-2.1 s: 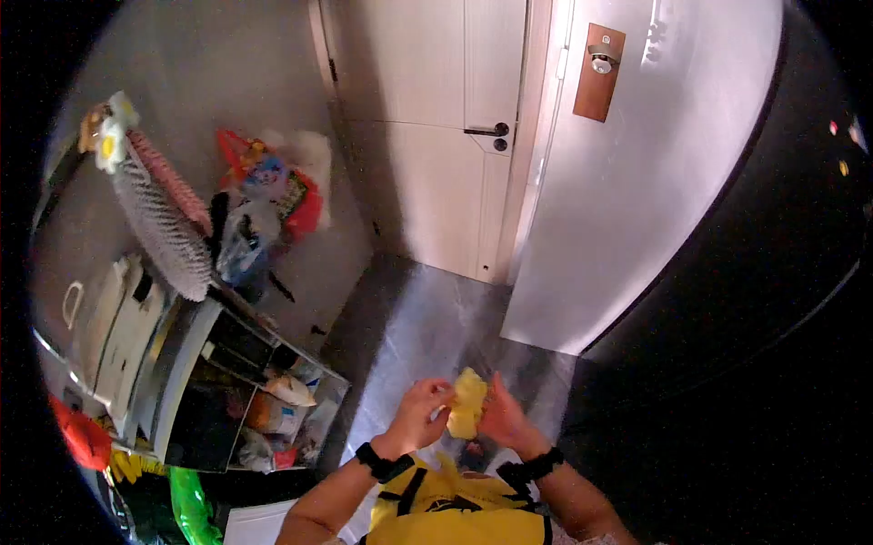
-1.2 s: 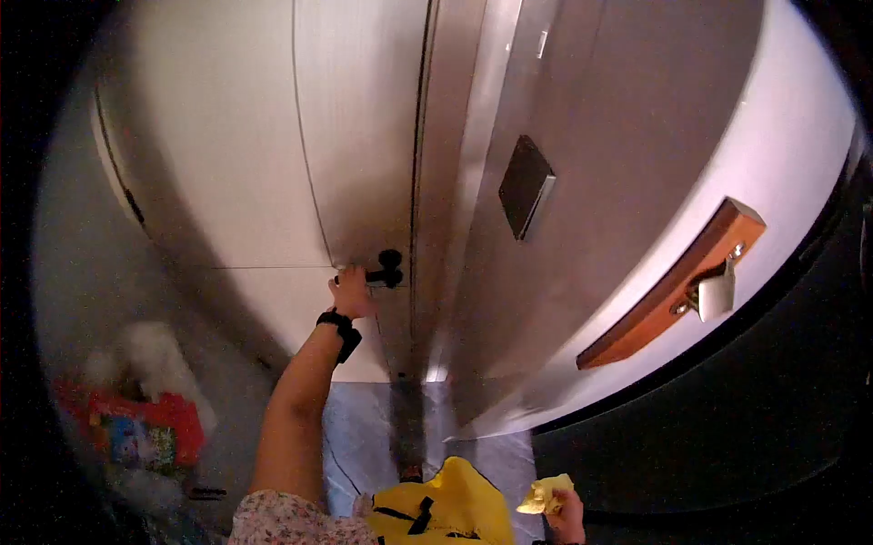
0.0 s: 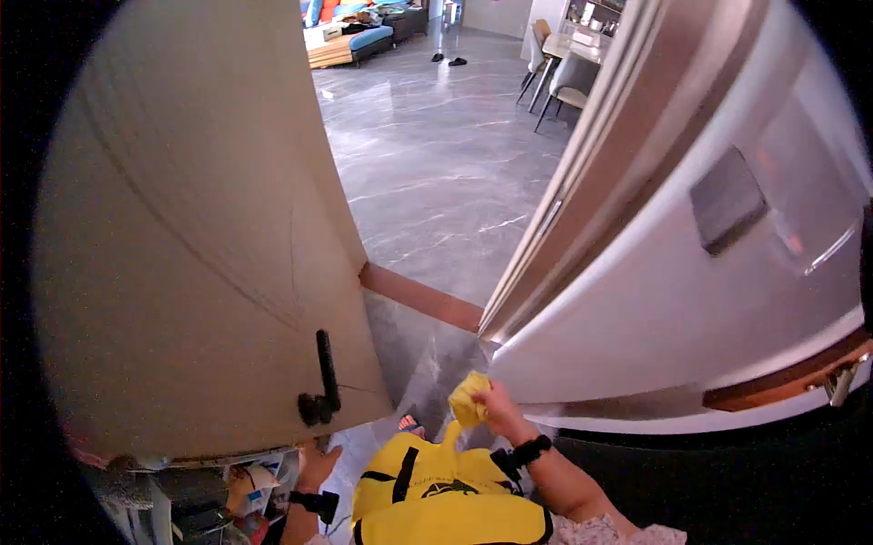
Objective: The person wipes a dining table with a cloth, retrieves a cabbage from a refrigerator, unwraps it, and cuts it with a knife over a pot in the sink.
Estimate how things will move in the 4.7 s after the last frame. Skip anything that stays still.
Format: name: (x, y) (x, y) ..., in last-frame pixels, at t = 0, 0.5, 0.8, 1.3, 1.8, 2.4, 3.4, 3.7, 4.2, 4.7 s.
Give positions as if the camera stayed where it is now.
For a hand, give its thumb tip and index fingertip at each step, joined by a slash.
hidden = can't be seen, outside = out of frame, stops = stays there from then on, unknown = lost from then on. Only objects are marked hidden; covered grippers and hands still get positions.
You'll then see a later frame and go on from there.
yellow cloth: (468, 399) (403, 301) (410, 229) (422, 162) (451, 89) (486, 48) (545, 36) (558, 37) (564, 53) (614, 78)
beige door with black lever handle: (205, 272) (198, 286) (209, 251) (209, 251) hidden hidden hidden hidden hidden hidden
left hand: (334, 446)/(321, 431) (261, 444)/(255, 439) (298, 400)/(296, 403) (377, 228)/(374, 232) (362, 157)/(361, 160) (484, 47)/(481, 50) (540, 34)/(540, 34) (554, 36)/(554, 39) (553, 46)/(554, 46) (548, 50)/(550, 48)
right hand: (472, 395)/(469, 381) (406, 292)/(405, 286) (411, 221)/(412, 219) (424, 154)/(426, 155) (450, 86)/(453, 88) (489, 45)/(489, 48) (549, 37)/(549, 38) (562, 37)/(563, 37) (557, 53)/(560, 51) (608, 77)/(612, 79)

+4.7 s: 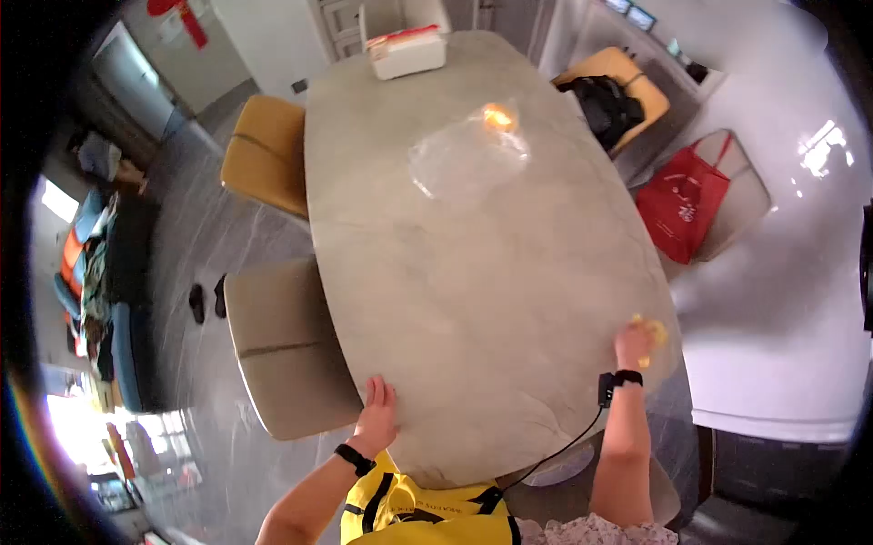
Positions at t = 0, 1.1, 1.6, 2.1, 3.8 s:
yellow cloth: (648, 338) (420, 435) hidden hidden (364, 139)
left hand: (396, 430)/(387, 388) (273, 500)/(268, 490) (236, 463)/(234, 453) unknown
right hand: (624, 330)/(635, 320) (418, 459)/(415, 437) (452, 442)/(465, 431) unknown

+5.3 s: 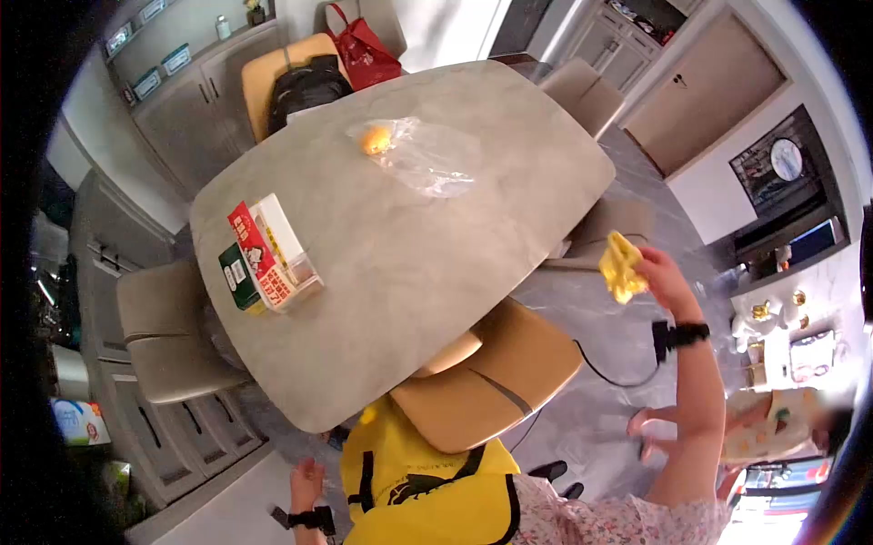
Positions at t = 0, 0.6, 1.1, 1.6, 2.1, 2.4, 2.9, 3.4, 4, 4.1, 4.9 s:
yellow cloth: (622, 266) (612, 345) (360, 335) (283, 360) (452, 249) (330, 245) (305, 355) (242, 275) (247, 354) (309, 364) (318, 440)
dark green box: (240, 278) (240, 278) (240, 278) (240, 278) (240, 278) (240, 278) (236, 269) (155, 286) (184, 286) (208, 286) (248, 294)
left hand: (316, 463)/(315, 465) (298, 407)/(292, 400) (225, 395)/(228, 386) (229, 330)/(227, 313) (252, 340)/(247, 303) (253, 338)/(250, 303) (243, 305)/(224, 240) (165, 320)/(138, 262) (190, 318)/(170, 256) (211, 318)/(194, 255) (255, 346)/(217, 300)
right hand: (639, 277)/(629, 264) (630, 351)/(617, 331) (357, 340)/(368, 325) (299, 371)/(290, 356) (430, 264)/(452, 249) (343, 269)/(338, 241) (303, 382)/(317, 352) (222, 300)/(245, 272) (252, 362)/(242, 353) (314, 373)/(307, 363) (322, 452)/(325, 433)

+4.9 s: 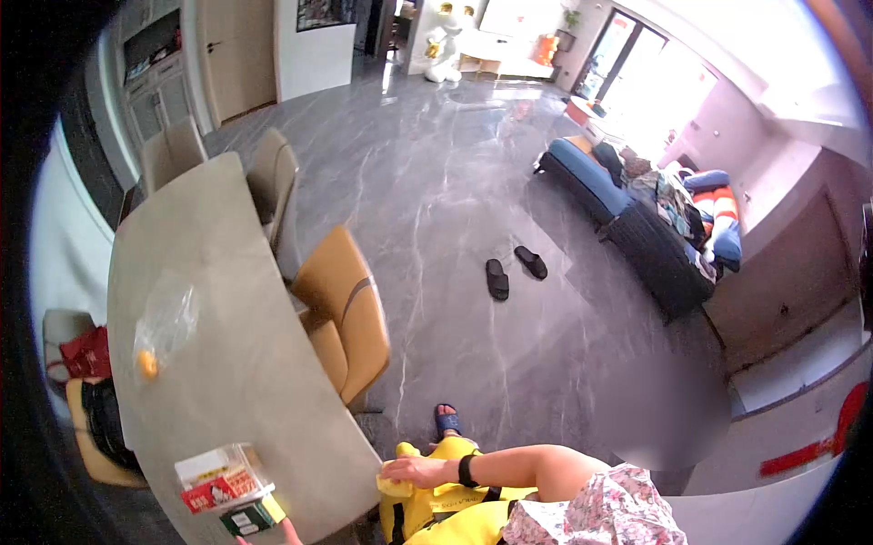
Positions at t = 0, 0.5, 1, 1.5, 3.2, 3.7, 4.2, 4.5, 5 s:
yellow cloth: (394, 481) (489, 319) (440, 205) (326, 112) hidden (217, 169) stops
left hand: (284, 514)/(239, 532) (480, 326)/(469, 335) (431, 195)/(433, 197) (321, 106)/(316, 109) unknown
right hand: (408, 479)/(386, 473) (494, 311)/(483, 313) (452, 202)/(443, 201) (418, 141)/(415, 144) unknown

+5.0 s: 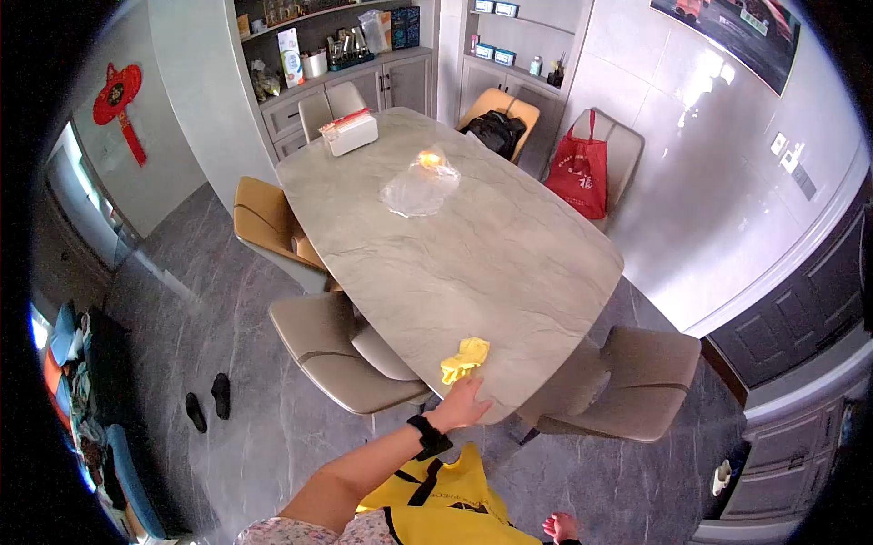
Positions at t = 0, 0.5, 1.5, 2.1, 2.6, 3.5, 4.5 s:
yellow cloth: (465, 360) (467, 358) (477, 372) (475, 371) (469, 383) (358, 441) (194, 222)
left hand: (491, 404)/(484, 377) (470, 392)/(473, 369) (468, 395)/(474, 383) (468, 399)/(476, 384) (472, 417)/(470, 397) (248, 425)/(247, 419) (183, 226)/(190, 229)
right hand: (555, 512)/(552, 512) (549, 509)/(547, 515) outside (551, 482)/(551, 463) (486, 401)/(494, 378) (362, 429)/(361, 426) (200, 216)/(193, 220)

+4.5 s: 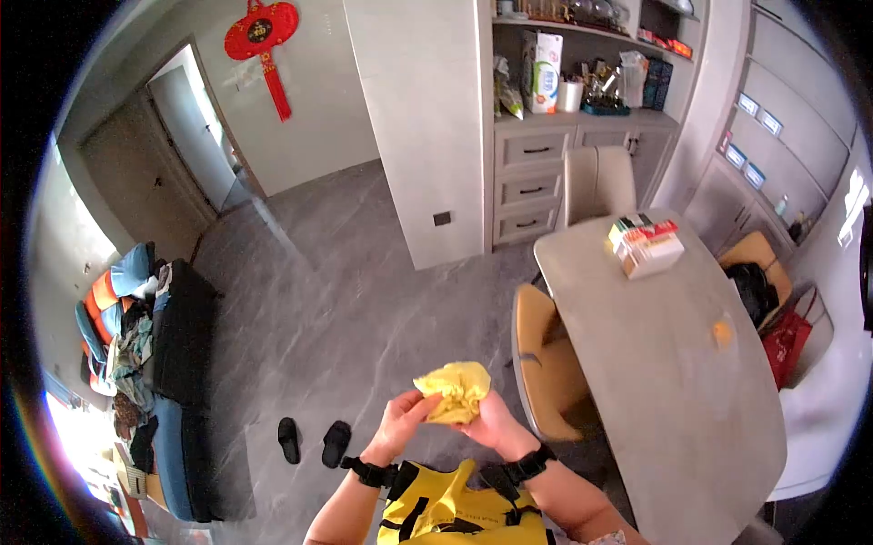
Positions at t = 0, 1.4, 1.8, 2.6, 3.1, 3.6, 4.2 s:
yellow cloth: (454, 390) (589, 236) (576, 245) (603, 326) (585, 282) stops
left hand: (433, 398)/(439, 394) (409, 224)/(408, 225) (453, 202)/(451, 203) (439, 196)/(438, 198) (429, 194)/(427, 196) stops
right hand: (468, 377)/(447, 378) (584, 234)/(601, 235) (559, 249)/(567, 242) (586, 316)/(591, 322) (564, 278)/(575, 276) stops

